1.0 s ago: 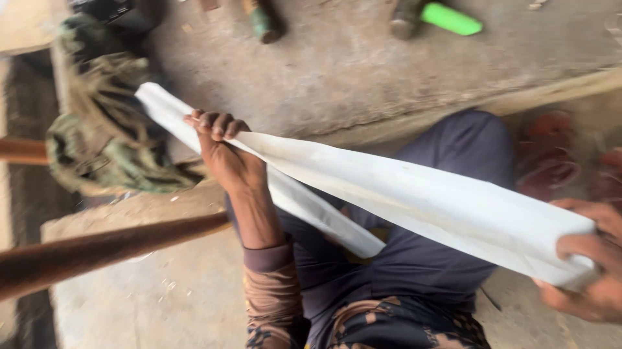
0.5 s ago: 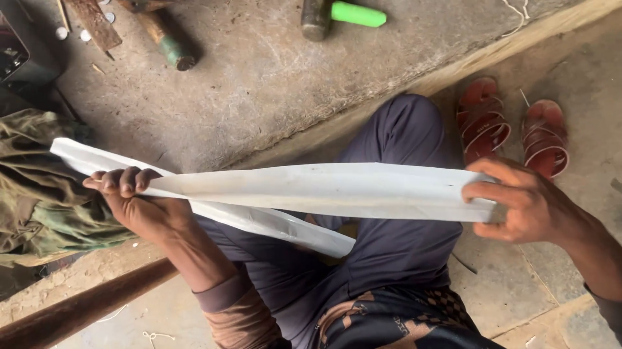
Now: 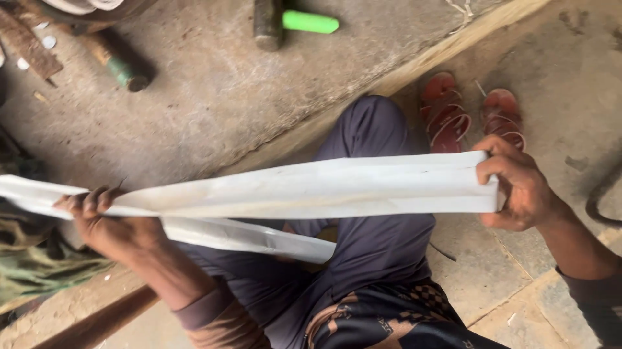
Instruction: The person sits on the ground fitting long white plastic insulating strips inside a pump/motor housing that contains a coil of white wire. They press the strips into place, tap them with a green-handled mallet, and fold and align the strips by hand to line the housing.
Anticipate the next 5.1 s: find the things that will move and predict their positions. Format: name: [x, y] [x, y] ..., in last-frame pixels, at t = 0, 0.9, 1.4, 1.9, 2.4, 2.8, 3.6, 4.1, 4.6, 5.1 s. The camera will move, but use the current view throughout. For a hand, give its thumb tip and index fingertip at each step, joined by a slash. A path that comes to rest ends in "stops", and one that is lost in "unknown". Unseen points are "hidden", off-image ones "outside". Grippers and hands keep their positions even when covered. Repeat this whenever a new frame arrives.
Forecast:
long white plastic strip: [311, 190] [323, 209] [325, 250] [308, 212] [235, 139] [243, 145] [243, 124] [253, 118] [205, 86] [143, 82]
left hand: [60, 206]/[61, 203] [104, 206]/[83, 200] [170, 188]/[195, 163] [198, 125]/[194, 117] [192, 108]/[173, 93] [189, 107]/[169, 94] [152, 95]/[146, 90] [149, 96]/[143, 94] [153, 94]/[146, 91] [160, 119]/[154, 115]
right hand: [476, 208]/[477, 181] [469, 216]/[438, 176] [263, 222]/[247, 208] [249, 176]/[209, 138] [122, 29]/outside [109, 34]/[93, 2] [54, 1]/outside [143, 42]/[148, 45] [138, 28]/[143, 33] [191, 137]/[181, 111]

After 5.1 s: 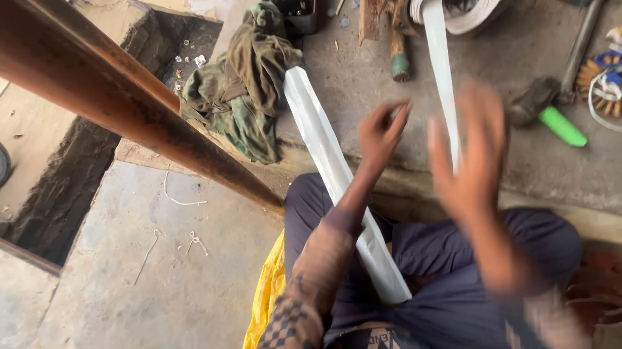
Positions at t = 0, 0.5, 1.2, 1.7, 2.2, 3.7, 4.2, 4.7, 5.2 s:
long white plastic strip: [337, 179] [346, 187] [338, 185] [346, 198] [491, 244] hidden hidden hidden [516, 149]
left hand: [403, 111]/[400, 106] [344, 147]/[305, 142] [292, 119]/[300, 106] [275, 98]/[305, 81] [489, 160]/[491, 163] [457, 164]/[480, 127] [458, 165]/[478, 127] [442, 144]/[442, 109] [457, 145]/[449, 113]
right hand: [437, 136]/[452, 117] [376, 267]/[382, 242] [379, 272]/[375, 264] [421, 331]/[398, 268] [486, 291]/[503, 259] unknown

